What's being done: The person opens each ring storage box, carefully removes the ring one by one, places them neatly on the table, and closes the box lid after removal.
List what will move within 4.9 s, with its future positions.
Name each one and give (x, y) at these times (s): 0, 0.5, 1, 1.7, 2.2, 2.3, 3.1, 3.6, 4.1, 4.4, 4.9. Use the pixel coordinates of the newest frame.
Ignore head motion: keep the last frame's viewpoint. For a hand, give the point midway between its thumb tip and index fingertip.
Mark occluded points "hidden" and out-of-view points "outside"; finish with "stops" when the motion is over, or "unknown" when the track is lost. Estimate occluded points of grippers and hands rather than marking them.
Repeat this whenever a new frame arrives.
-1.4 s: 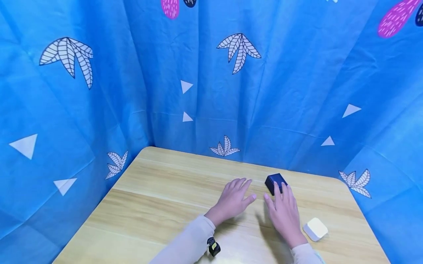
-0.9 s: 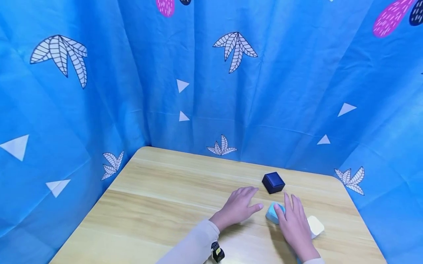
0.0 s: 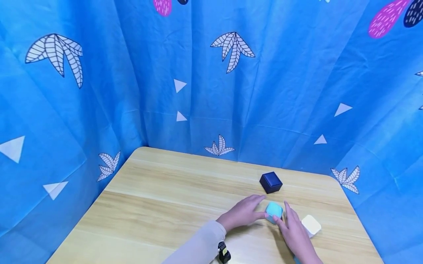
turquoise ring box: (274, 213) (274, 212) (274, 212) (273, 212) (269, 211) (268, 211) (255, 208) (247, 207) (238, 207) (232, 207) (223, 206)
left hand: (266, 205) (270, 208) (270, 209) (270, 210) (266, 210) (265, 210) (252, 208) (244, 207) (234, 207) (229, 206) (220, 205)
right hand: (278, 209) (277, 213) (275, 213) (273, 215) (269, 214) (268, 214) (257, 211) (249, 210) (238, 209) (233, 208) (224, 208)

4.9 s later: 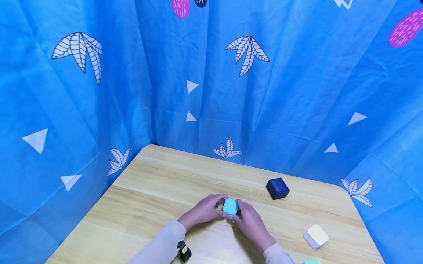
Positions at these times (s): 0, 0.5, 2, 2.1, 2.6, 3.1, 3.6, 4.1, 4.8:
turquoise ring box: (230, 208) (224, 207) (205, 203) (204, 203) (199, 202) (194, 200) (189, 200) (183, 199) (177, 198)
left hand: (226, 207) (219, 206) (200, 203) (199, 203) (194, 202) (189, 201) (184, 200) (178, 199) (172, 198)
right hand: (229, 210) (223, 208) (205, 204) (204, 204) (199, 203) (194, 201) (188, 201) (183, 200) (177, 199)

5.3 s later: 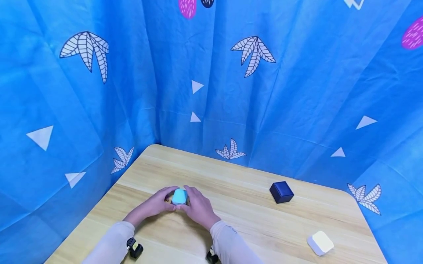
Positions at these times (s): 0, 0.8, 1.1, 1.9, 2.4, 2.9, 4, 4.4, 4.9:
right hand: (178, 196) (177, 197) (177, 196) (178, 194) (178, 192) (179, 189) (186, 182) (185, 183) (178, 193)

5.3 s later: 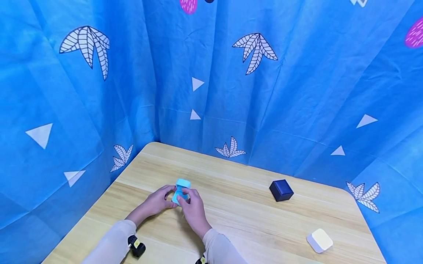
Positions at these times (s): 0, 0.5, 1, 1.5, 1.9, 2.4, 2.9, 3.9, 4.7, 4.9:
right hand: (176, 194) (175, 197) (176, 200) (176, 200) (176, 199) (177, 199) (177, 198) (178, 195) (177, 201) (177, 203)

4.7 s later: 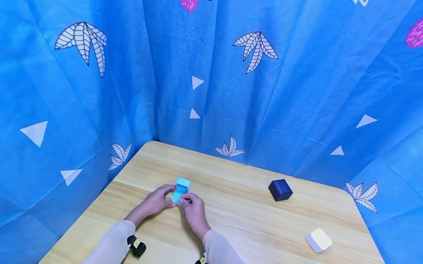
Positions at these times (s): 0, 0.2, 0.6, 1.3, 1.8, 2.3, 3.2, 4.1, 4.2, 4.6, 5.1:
small metal ring: (180, 199) (178, 202) (172, 206) (168, 216) (165, 221) stops
right hand: (176, 200) (176, 203) (171, 209) (164, 218) (162, 222) (162, 222) (164, 219) (176, 193) (177, 191) (183, 183) (185, 180)

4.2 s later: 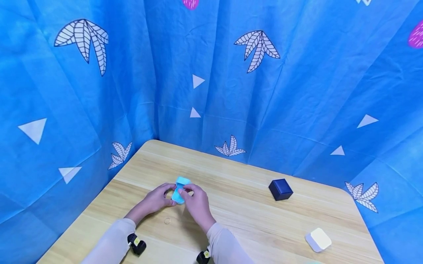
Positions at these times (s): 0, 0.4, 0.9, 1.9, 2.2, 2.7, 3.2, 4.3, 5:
right hand: (177, 190) (183, 182) (185, 179) (180, 182) (180, 183) (179, 184) (178, 186) (178, 193) (178, 193)

